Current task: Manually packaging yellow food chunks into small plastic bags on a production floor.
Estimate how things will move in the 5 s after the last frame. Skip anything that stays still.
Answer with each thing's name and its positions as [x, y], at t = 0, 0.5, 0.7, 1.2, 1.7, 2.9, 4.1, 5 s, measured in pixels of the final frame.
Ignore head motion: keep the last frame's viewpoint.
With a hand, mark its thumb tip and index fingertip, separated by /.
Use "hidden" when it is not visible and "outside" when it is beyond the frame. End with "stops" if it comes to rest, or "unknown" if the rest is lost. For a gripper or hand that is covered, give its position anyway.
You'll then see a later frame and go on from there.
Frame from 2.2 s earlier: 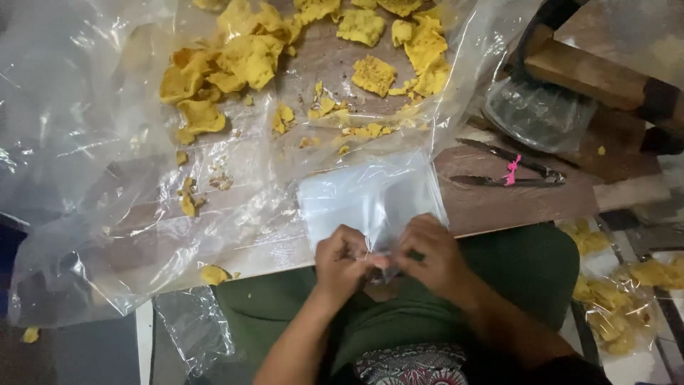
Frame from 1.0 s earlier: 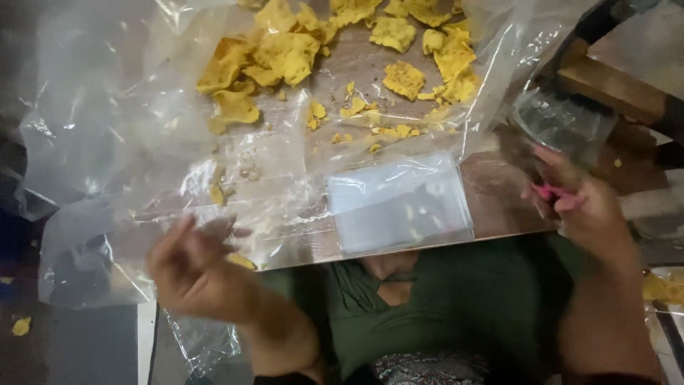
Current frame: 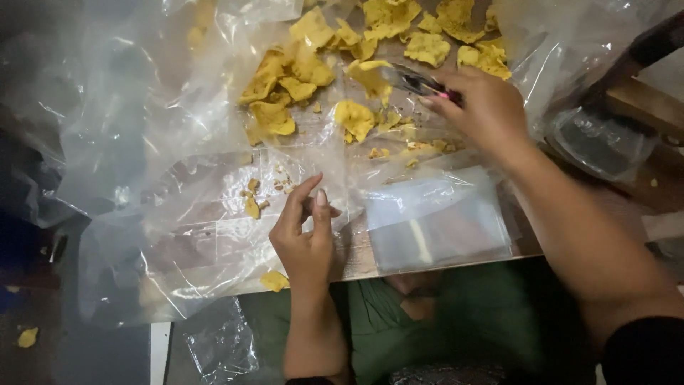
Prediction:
metal tongs with pink band: [419, 83] [409, 191] [423, 181] [397, 119] [424, 184] [479, 106] [426, 194] [388, 89]
small clear plastic bag: [329, 203] [341, 192] [333, 189] [323, 188] [326, 184] [323, 179] [356, 161] [297, 199]
small yellow chip: [369, 77] [352, 185] [334, 182] [322, 178] [310, 173] [289, 170] hidden hidden
rounded yellow chip: [354, 119] [354, 119] [354, 119] [358, 106] [373, 181] [330, 176] hidden hidden
square speckled yellow chip: [444, 93] [444, 93] [444, 93] [444, 93] [444, 93] [428, 86] [378, 156] hidden
left hand: [325, 199]/[320, 180] [357, 200]/[357, 175] [325, 189]/[321, 164] [310, 188]/[308, 163] [343, 192]/[332, 165] [342, 205]/[339, 173] [361, 190]/[335, 149] [306, 210]/[257, 184]
right hand: [430, 102]/[434, 75] [421, 211]/[415, 182] [436, 203]/[430, 168] [411, 132]/[415, 107] [440, 200]/[447, 151] [496, 124]/[502, 113] [444, 218]/[430, 191] [391, 100]/[406, 78]

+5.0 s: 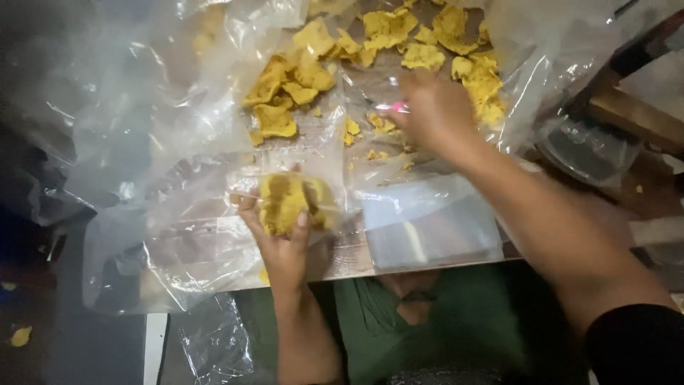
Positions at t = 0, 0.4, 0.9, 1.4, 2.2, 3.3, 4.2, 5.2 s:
metal tongs with pink band: [385, 98] [352, 86] [528, 112] [644, 205] hidden [545, 227] hidden [546, 203]
small clear plastic bag: [294, 203] [366, 223] [413, 228] [472, 236] [534, 261] [559, 222] [641, 207] outside
large yellow chip: [313, 74] [307, 81] [463, 117] [523, 230] [634, 268] outside outside outside
left hand: [303, 214]/[255, 188] [329, 214]/[342, 175] [427, 254]/[405, 191] [460, 274]/[445, 211] [523, 275]/[513, 238] [539, 169]/[554, 164] [643, 162]/[662, 114] outside
right hand: [387, 109]/[403, 88] [378, 83]/[380, 83] [568, 122]/[550, 108] [665, 238]/[670, 170] [574, 245]/[574, 231] [558, 249]/[569, 218] outside outside

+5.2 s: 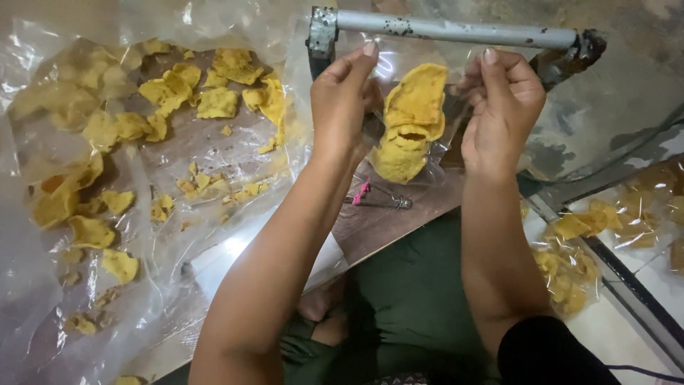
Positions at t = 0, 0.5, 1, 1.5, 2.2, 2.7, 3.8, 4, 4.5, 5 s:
small clear plastic bag: [411, 120] [410, 115] [387, 170] [322, 229] [325, 250] [334, 251] [405, 233] [540, 201] [614, 247] [580, 241]
left hand: [368, 52]/[377, 50] [369, 46]/[378, 46] [340, 149]/[348, 153] [270, 220]/[276, 221] [319, 263]/[300, 234] [327, 247]/[297, 234] [374, 255]/[354, 221] [416, 269]/[411, 241] [441, 280]/[443, 262] [358, 307]/[360, 287]
right hand: [492, 58]/[488, 62] [490, 56]/[488, 59] [456, 120]/[507, 89] [361, 180]/[373, 186] [340, 275]/[343, 218] [350, 269]/[354, 223] [429, 252]/[451, 208] [553, 228]/[574, 206] [595, 250]/[639, 264] [450, 219]/[453, 212]

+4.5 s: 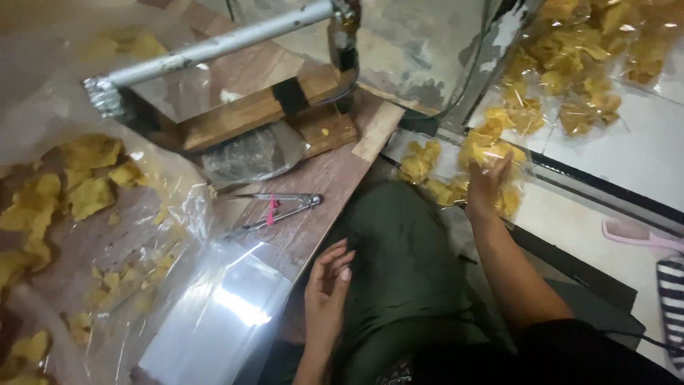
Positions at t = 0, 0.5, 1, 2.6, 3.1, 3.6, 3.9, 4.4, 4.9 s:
small clear plastic bag: [489, 150] [464, 158] [464, 158] hidden hidden hidden hidden hidden hidden
small clear plastic bag: hidden hidden hidden hidden hidden hidden [189, 348] [220, 337] [239, 340]
left hand: [348, 272]/[345, 253] [281, 345]/[277, 325] outside/[208, 368] [211, 367]/[202, 355] [210, 364]/[201, 354] [206, 373]/[194, 359] [201, 371]/[198, 352] [175, 378]/[169, 368] [147, 384]/outside
right hand: [475, 161]/[510, 154] [331, 211]/[329, 204] [238, 330]/[235, 327] outside outside unknown

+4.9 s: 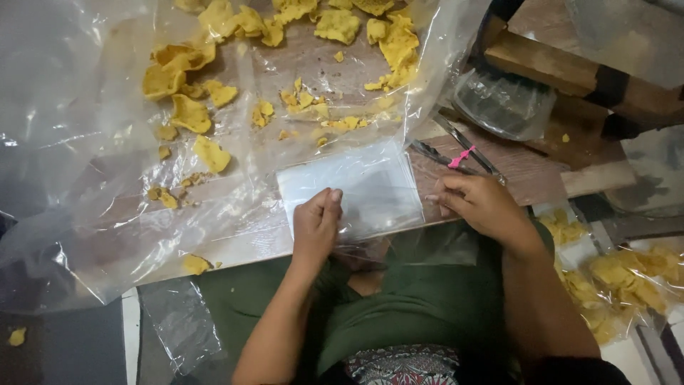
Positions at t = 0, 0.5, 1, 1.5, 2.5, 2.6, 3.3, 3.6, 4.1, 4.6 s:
metal tongs with pink band: [460, 156] [460, 156] [454, 150] [450, 132] [318, 57] [327, 60] [344, 147] [322, 140] [336, 5] [367, 107]
small clear plastic bag: [401, 227] [383, 212] [312, 198] [242, 155] [236, 161] [238, 163] [258, 169] [255, 165] [243, 168] [254, 174]
curled yellow chip: hidden [264, 24] [264, 24] [264, 24] [259, 54] [270, 56] [271, 156] [247, 156] [225, 164] [234, 170]
broad wavy yellow chip: outside outside outside outside outside outside outside outside outside [278, 137]
left hand: [336, 191]/[341, 219] [379, 238]/[371, 232] [295, 208]/[287, 190] [234, 169]/[230, 149] [226, 164]/[228, 144] [228, 164]/[230, 144] [244, 168]/[235, 145] [237, 168]/[228, 147] [208, 170]/[207, 146] [229, 172]/[223, 149]
right hand: [434, 199]/[440, 201] [398, 235]/[412, 231] [459, 168]/[480, 134] [471, 165]/[471, 111] [338, 73]/[331, 47] [350, 82]/[344, 53] [369, 157]/[350, 130] [347, 140]/[332, 114] [350, 14]/[358, 1] [388, 112]/[368, 87]

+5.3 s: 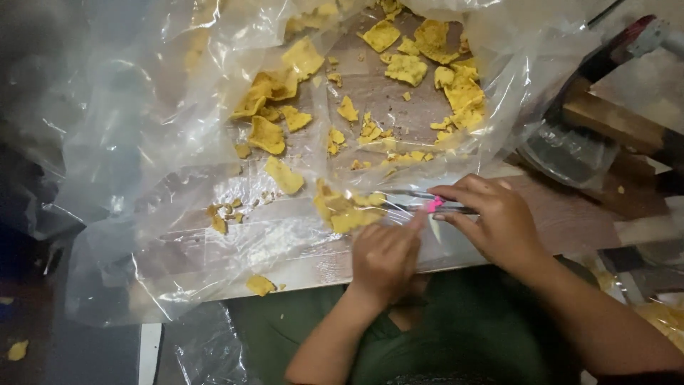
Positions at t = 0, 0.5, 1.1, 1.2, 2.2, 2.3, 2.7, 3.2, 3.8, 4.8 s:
metal tongs with pink band: [422, 202] [426, 214] [431, 81] [431, 79] [550, 161] [536, 185] [545, 153] [313, 182] [509, 120] [432, 121]
small clear plastic bag: [348, 207] [349, 223] [331, 220] [337, 219] [389, 229] [401, 231] [401, 220] [213, 218] [356, 222] [337, 206]
broad wavy yellow chip: [353, 211] [344, 210] [332, 209] [336, 205] hidden hidden hidden hidden hidden hidden
square pale yellow chip: [406, 70] [406, 70] [407, 69] [405, 68] [451, 178] [441, 206] [418, 189] [181, 203] [357, 191] [323, 195]
oblong pale yellow chip: [283, 175] [283, 175] [283, 175] [283, 175] [283, 175] [283, 175] [283, 175] [286, 176] [424, 99] hidden
left hand: [417, 229]/[425, 211] [347, 231]/[339, 203] [311, 228]/[308, 191] [307, 214]/[315, 183] [384, 234]/[357, 204] [397, 242]/[371, 206] [373, 243]/[360, 227] [228, 256]/[198, 230] [334, 253]/[327, 217] [344, 246]/[326, 223]
right hand: [446, 220]/[435, 193] [486, 202]/[460, 189] [453, 85]/[456, 78] [456, 80]/[458, 76] [596, 174]/[567, 148] [594, 192]/[559, 166] [576, 181]/[558, 117] [337, 198]/[328, 173] [538, 143]/[523, 114] [458, 144]/[456, 104]

